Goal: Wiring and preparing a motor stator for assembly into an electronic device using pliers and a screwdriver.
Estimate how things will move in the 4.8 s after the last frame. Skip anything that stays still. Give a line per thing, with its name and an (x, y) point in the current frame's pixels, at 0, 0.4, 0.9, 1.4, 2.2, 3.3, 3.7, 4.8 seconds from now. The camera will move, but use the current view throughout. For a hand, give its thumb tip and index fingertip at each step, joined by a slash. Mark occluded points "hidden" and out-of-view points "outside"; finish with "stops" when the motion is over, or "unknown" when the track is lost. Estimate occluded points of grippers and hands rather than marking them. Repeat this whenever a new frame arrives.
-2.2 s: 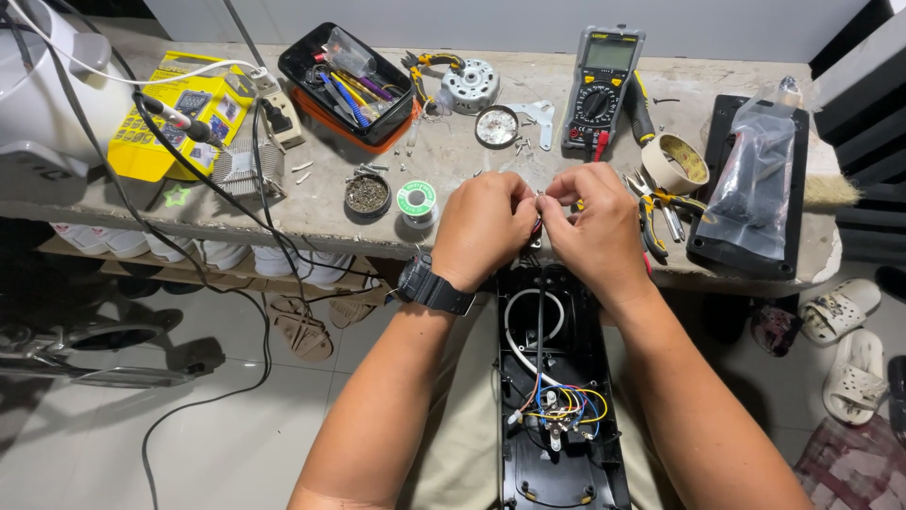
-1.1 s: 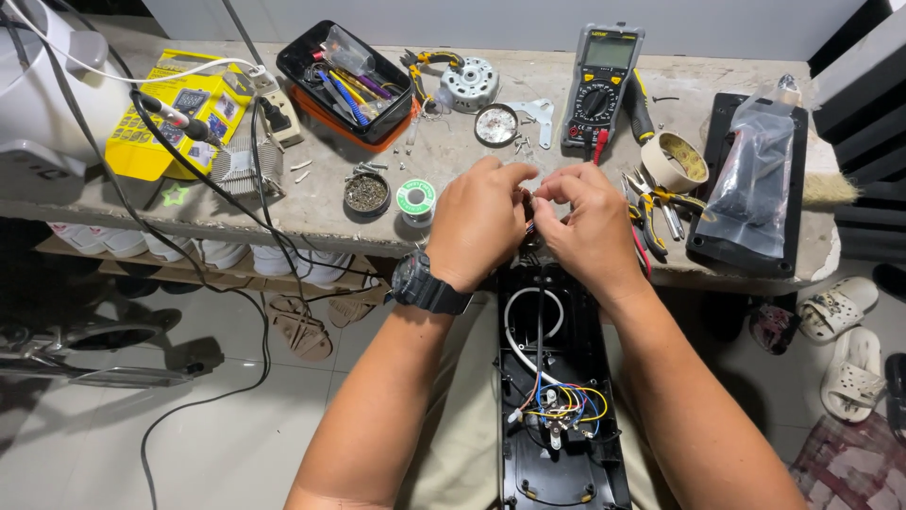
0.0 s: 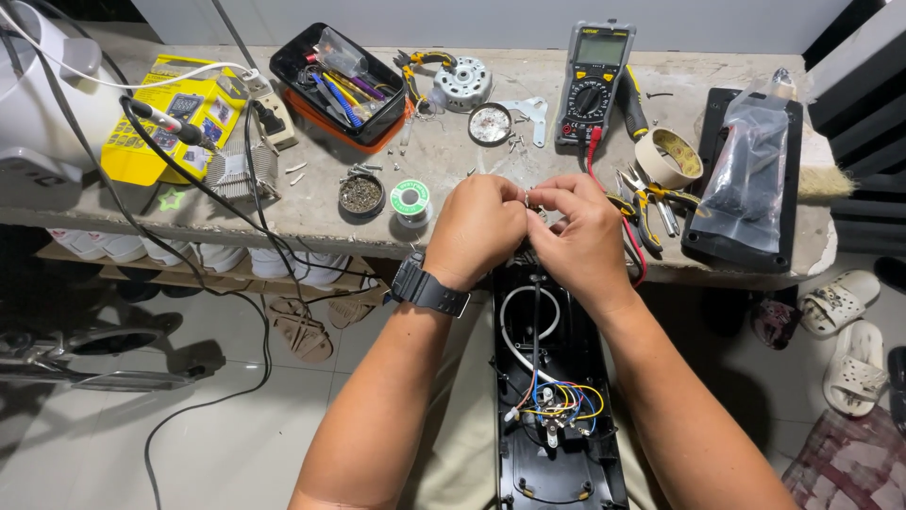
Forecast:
copper-wound motor stator: (524, 229) (526, 225) (527, 226) (525, 227) (524, 224) (544, 204) (511, 212) (511, 212)
left hand: (514, 211)/(527, 212) (513, 209)/(529, 210) (528, 204)/(522, 205) (535, 201)/(527, 204) (528, 194)/(533, 194) (600, 195)/(602, 180) (754, 162)/(720, 124) (783, 171)/(776, 141)
right hand: (525, 214)/(525, 199) (537, 202)/(530, 193) (546, 194)/(535, 194) (566, 202)/(555, 187) (551, 212)/(541, 193) (794, 208)/(796, 189) (737, 226)/(789, 190) (704, 232)/(721, 221)

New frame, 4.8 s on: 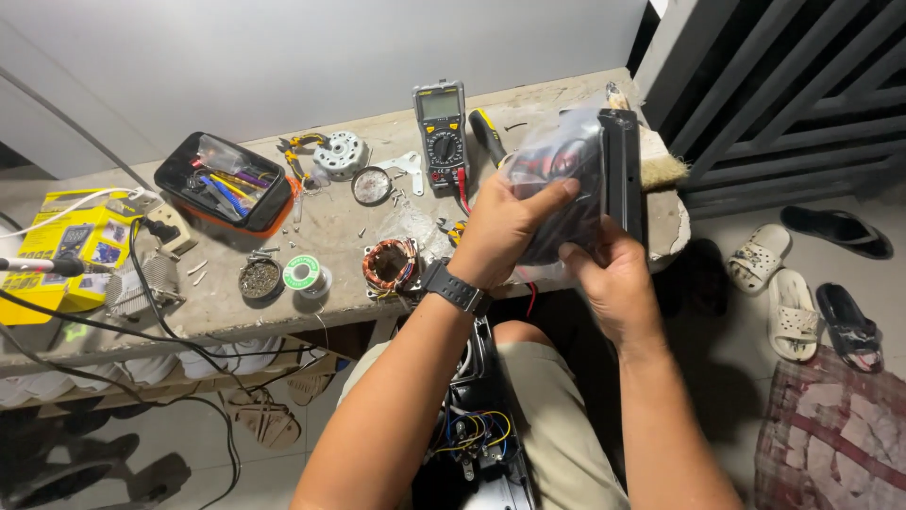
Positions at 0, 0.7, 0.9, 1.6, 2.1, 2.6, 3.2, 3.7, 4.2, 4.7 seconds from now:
clear plastic bag of black parts: (558, 181) (526, 187) (522, 197) (552, 209) (548, 206) (548, 210) (576, 174) stops
thin black cable tie: hidden hidden hidden hidden (602, 160) (607, 152) hidden hidden (442, 241) (430, 267)
left hand: (583, 183)/(574, 159) (556, 186)/(556, 181) (555, 195)/(551, 183) (575, 217)/(571, 199) (571, 213)/(567, 197) (569, 218)/(565, 202) (585, 162)/(588, 152) (371, 256)/(344, 230) (427, 278)/(395, 242) (400, 297)/(381, 242)
right hand: (558, 243)/(566, 231) (562, 242)/(563, 219) (553, 246)/(553, 228) (617, 148)/(616, 157) (616, 144)/(617, 155) (623, 122)/(625, 127) (603, 172)/(607, 163) (544, 199)/(525, 187) (458, 253)/(447, 235) (449, 269)/(438, 260)

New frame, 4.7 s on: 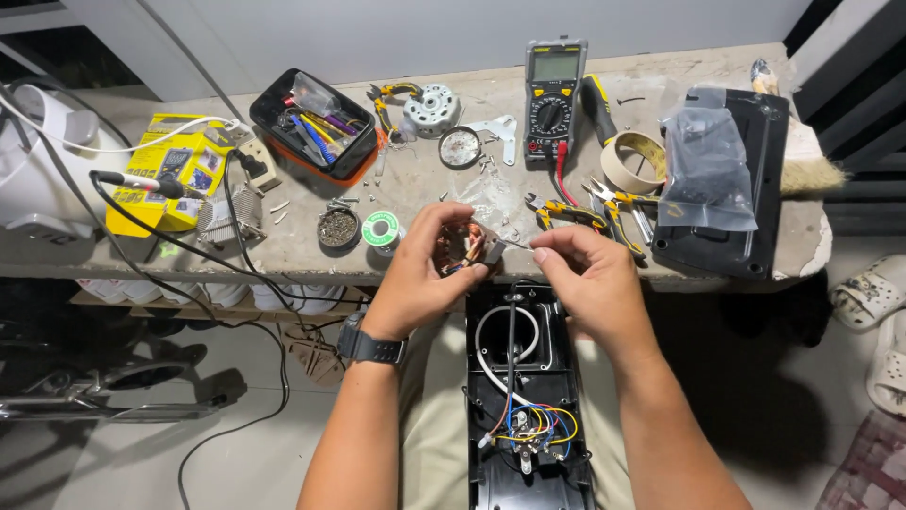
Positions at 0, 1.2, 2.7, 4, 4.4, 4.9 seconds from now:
copper-wound motor stator: (463, 249) (449, 255) (469, 258) (489, 253) stops
thin black cable tie: (518, 246) (482, 253) (522, 256) (524, 260) (519, 266) hidden
left hand: (482, 273)/(473, 211) (476, 283)/(443, 244) (486, 284)/(475, 257) (485, 257)/(482, 252) (482, 255)/(475, 255) (495, 259)/(499, 256)
right hand: (539, 252)/(528, 240) (493, 259)/(481, 253) (550, 263)/(540, 251) (540, 254)/(531, 268) (525, 272)/(517, 262) (519, 261)/(517, 248)

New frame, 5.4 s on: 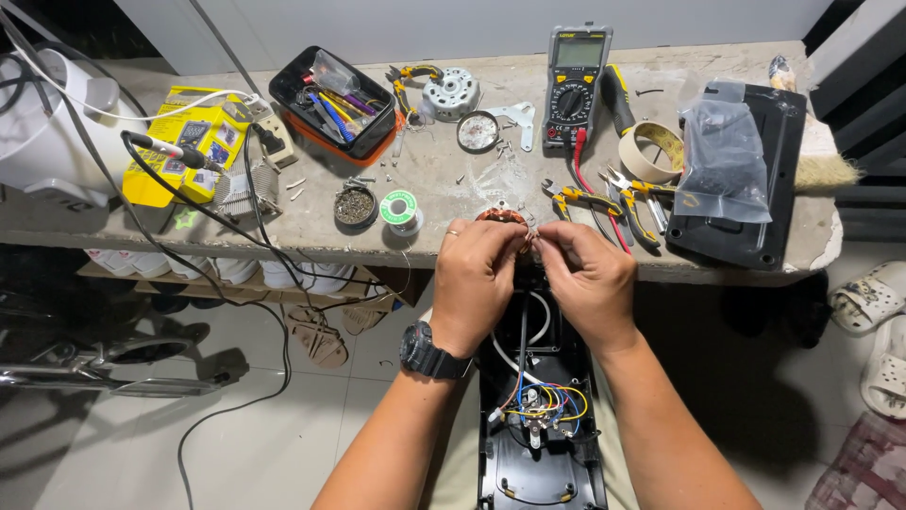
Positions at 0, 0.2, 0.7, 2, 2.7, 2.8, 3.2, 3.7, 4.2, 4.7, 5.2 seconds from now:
left hand: (520, 236)/(528, 233) (522, 233)/(530, 229) (509, 229)/(516, 223) (505, 228)/(513, 222) (521, 233)/(528, 229) (524, 233)/(531, 229) (528, 237)/(530, 233) (531, 241)/(530, 237) (529, 244)/(532, 239) (527, 243)/(532, 237) (534, 257)/(532, 235)
right hand: (542, 236)/(539, 231) (546, 233)/(544, 223) (542, 236)/(514, 237) (539, 245)/(518, 235) (544, 237)/(548, 219) (543, 236)/(553, 222) (551, 236)/(551, 233) (554, 236)/(555, 232) (556, 237)/(552, 232) (545, 243)/(544, 237) (553, 242)/(547, 238)

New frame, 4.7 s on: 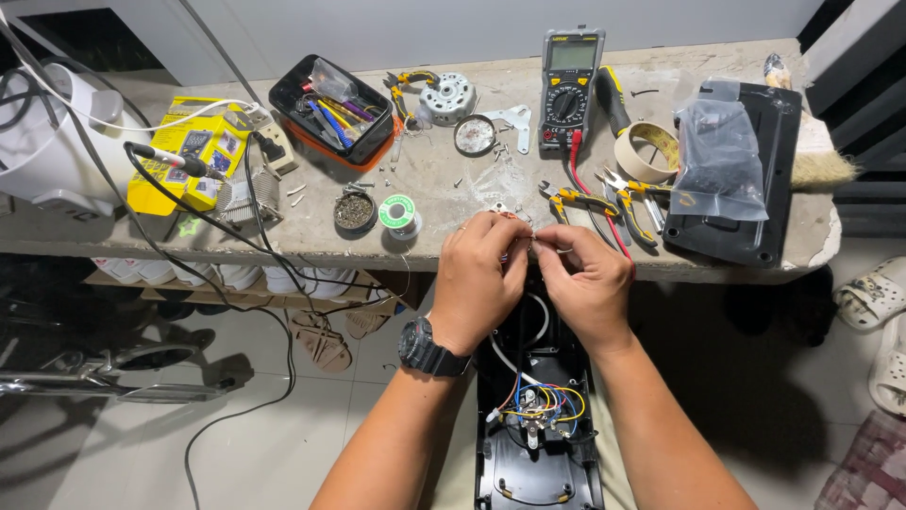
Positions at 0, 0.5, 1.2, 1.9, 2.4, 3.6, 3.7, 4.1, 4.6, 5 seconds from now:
left hand: (523, 242)/(528, 236) (531, 256)/(528, 234) (528, 251)/(524, 235) (527, 248)/(520, 236) (525, 252)/(523, 248) (526, 255)/(523, 245) (527, 255)/(524, 245) (526, 256)/(519, 244) (526, 256)/(520, 259) (521, 257)/(517, 267)
right hand: (541, 242)/(540, 236) (549, 241)/(543, 237) (547, 239)/(545, 240) (542, 225)/(530, 229) (551, 235)/(543, 239) (562, 225)/(553, 215) (555, 228)/(546, 226) (553, 246)/(548, 254) (553, 250)/(547, 254) (543, 247)/(537, 253)

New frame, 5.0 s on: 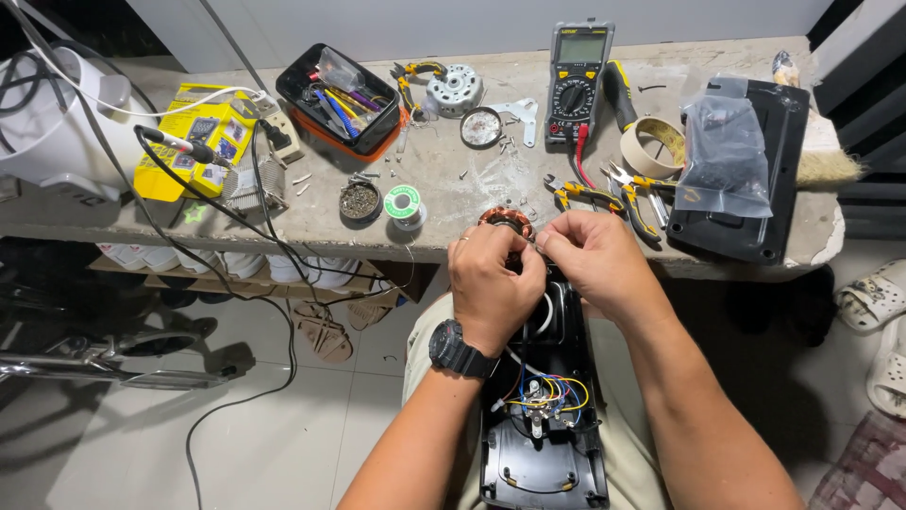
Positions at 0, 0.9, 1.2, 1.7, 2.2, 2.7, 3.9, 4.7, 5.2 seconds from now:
left hand: (524, 249)/(520, 258) (525, 252)/(521, 259) (526, 251)/(519, 242) (527, 259)/(519, 246) (537, 273)/(523, 233) (522, 256)/(518, 260) (526, 248)/(530, 243) (528, 238)/(531, 235) (524, 235)/(532, 223)
right hand: (547, 240)/(540, 246) (557, 251)/(550, 252) (553, 246)/(547, 252) (534, 231)/(532, 238) (545, 239)/(538, 246) (538, 234)/(532, 244) (539, 242)/(532, 254) (539, 232)/(525, 234) (581, 208)/(566, 235)

